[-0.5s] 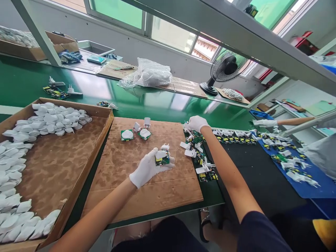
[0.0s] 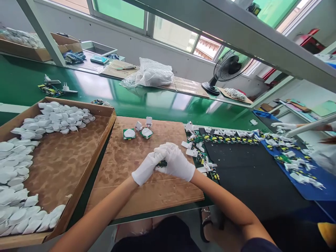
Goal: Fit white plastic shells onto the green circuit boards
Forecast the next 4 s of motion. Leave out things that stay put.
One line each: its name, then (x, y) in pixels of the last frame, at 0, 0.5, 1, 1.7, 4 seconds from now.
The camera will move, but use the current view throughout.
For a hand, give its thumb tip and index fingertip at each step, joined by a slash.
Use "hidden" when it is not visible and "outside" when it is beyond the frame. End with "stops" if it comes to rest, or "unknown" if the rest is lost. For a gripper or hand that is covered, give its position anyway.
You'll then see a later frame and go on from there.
green circuit board with white plug: (162, 164) (157, 158) (161, 137) (115, 106) (115, 106)
green circuit board with white plug: (146, 133) (146, 133) (146, 133) (145, 132) (148, 147)
left hand: (166, 151)/(169, 153) (162, 146)/(168, 155) (153, 139)/(171, 144) (149, 142)/(155, 144) (143, 135)/(148, 138)
right hand: (155, 166)/(154, 151) (156, 167)/(158, 151) (160, 144)/(160, 125) (147, 132)/(138, 124) (74, 122)/(72, 121)

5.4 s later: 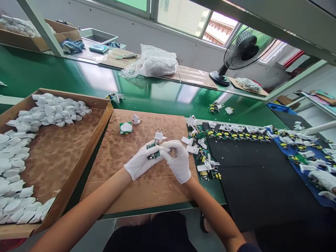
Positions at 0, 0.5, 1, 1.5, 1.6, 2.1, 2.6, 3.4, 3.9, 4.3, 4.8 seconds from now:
green circuit board with white plug: (153, 151) (150, 145) (150, 148) (155, 154) (155, 156) (155, 156) (156, 155) (159, 153) stops
left hand: (160, 147)/(162, 139) (162, 146)/(160, 141) (147, 135)/(155, 138) (153, 138)/(166, 145) (155, 139)/(164, 148) (153, 139)/(161, 149) (161, 144)/(165, 146) (163, 148)/(162, 152) (158, 142)/(166, 148) (158, 143)/(167, 147) (165, 149)/(161, 155)
right hand: (163, 151)/(165, 147) (164, 150)/(163, 140) (161, 152)/(159, 143) (164, 152)/(162, 145) (161, 155)/(157, 147) (156, 159)/(155, 144) (151, 173)/(160, 137) (152, 164)/(156, 140) (153, 163)/(156, 145) stops

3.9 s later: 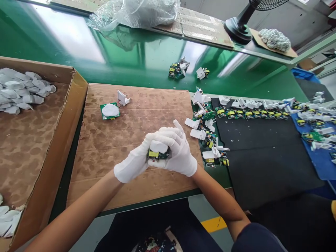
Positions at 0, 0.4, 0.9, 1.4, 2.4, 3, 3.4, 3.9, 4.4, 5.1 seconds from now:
green circuit board with white plug: (159, 152) hidden hidden hidden hidden (164, 77) (129, 52) (118, 46) hidden hidden
green circuit board with white plug: (203, 73) (203, 73) (203, 73) (203, 73) (203, 73) (203, 73) (159, 73) (101, 74) (110, 107) hidden
left hand: (154, 133)/(166, 138) (154, 133)/(167, 136) (164, 142)/(160, 148) (162, 139)/(159, 148) unknown
right hand: (149, 158)/(151, 137) (149, 156)/(151, 137) (149, 156)/(150, 134) (149, 155)/(149, 134) (148, 154)/(152, 131) (171, 92)/(174, 75) (155, 70)/(151, 55) (141, 78)/(146, 84) (163, 126)/(161, 121) (171, 137)/(165, 132)

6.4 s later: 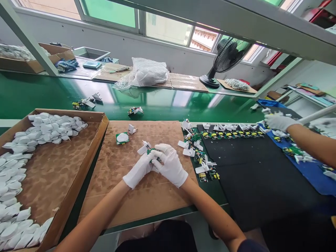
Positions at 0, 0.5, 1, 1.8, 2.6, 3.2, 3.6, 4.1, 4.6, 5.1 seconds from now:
green circuit board with white plug: (152, 153) (153, 155) (157, 157) (156, 162) (157, 161) (158, 161) (157, 161) (153, 147) (149, 138) (150, 138)
green circuit board with yellow parts: hidden (214, 116) (214, 116) (214, 116) (214, 116) (214, 116) (214, 116) (214, 116) (214, 116) (191, 108)
white plastic shell: hidden (153, 155) (157, 157) (156, 161) (158, 159) (159, 161) (158, 160) (152, 146) (150, 137) (150, 137)
left hand: (157, 150)/(156, 152) (157, 152)/(156, 158) (153, 150)/(161, 159) (156, 152)/(158, 160) (159, 152)/(162, 165) (163, 155)/(163, 161) (161, 151)/(159, 157) (143, 140)/(153, 146) (140, 141)/(147, 150) (152, 150)/(158, 166)
right hand: (155, 159)/(151, 152) (153, 159)/(153, 150) (155, 155)/(153, 154) (159, 151)/(153, 160) (156, 154)/(154, 154) (160, 152)/(153, 152) (157, 154)/(151, 148) (149, 153)/(148, 141) (149, 141)/(149, 130) (185, 105)/(190, 101)

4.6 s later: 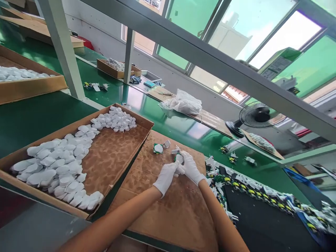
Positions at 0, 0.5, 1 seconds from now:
green circuit board with yellow parts: (232, 158) (219, 148) (212, 143)
left hand: (179, 161)/(182, 171) (187, 174)/(188, 191) (189, 174)/(187, 191)
right hand: (177, 162)/(179, 152) (214, 143)/(219, 142) (211, 139)/(212, 142)

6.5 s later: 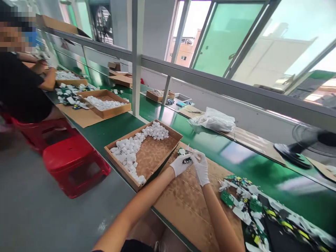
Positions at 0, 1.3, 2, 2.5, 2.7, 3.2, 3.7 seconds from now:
green circuit board with white plug: (186, 160) (197, 175) (201, 175) (201, 179) (199, 183) (202, 187) (202, 194)
left hand: (191, 156)/(191, 153) (201, 176)/(202, 173) (207, 183)/(207, 177) (204, 169)/(209, 177) (202, 173)/(207, 182) (202, 176)/(210, 183) (207, 182)/(207, 192)
right hand: (192, 157)/(195, 155) (216, 181)/(210, 178) (209, 186)/(209, 180) (224, 184)/(222, 182) (219, 187)/(219, 183) (203, 189)/(205, 177) (196, 198)/(204, 180)

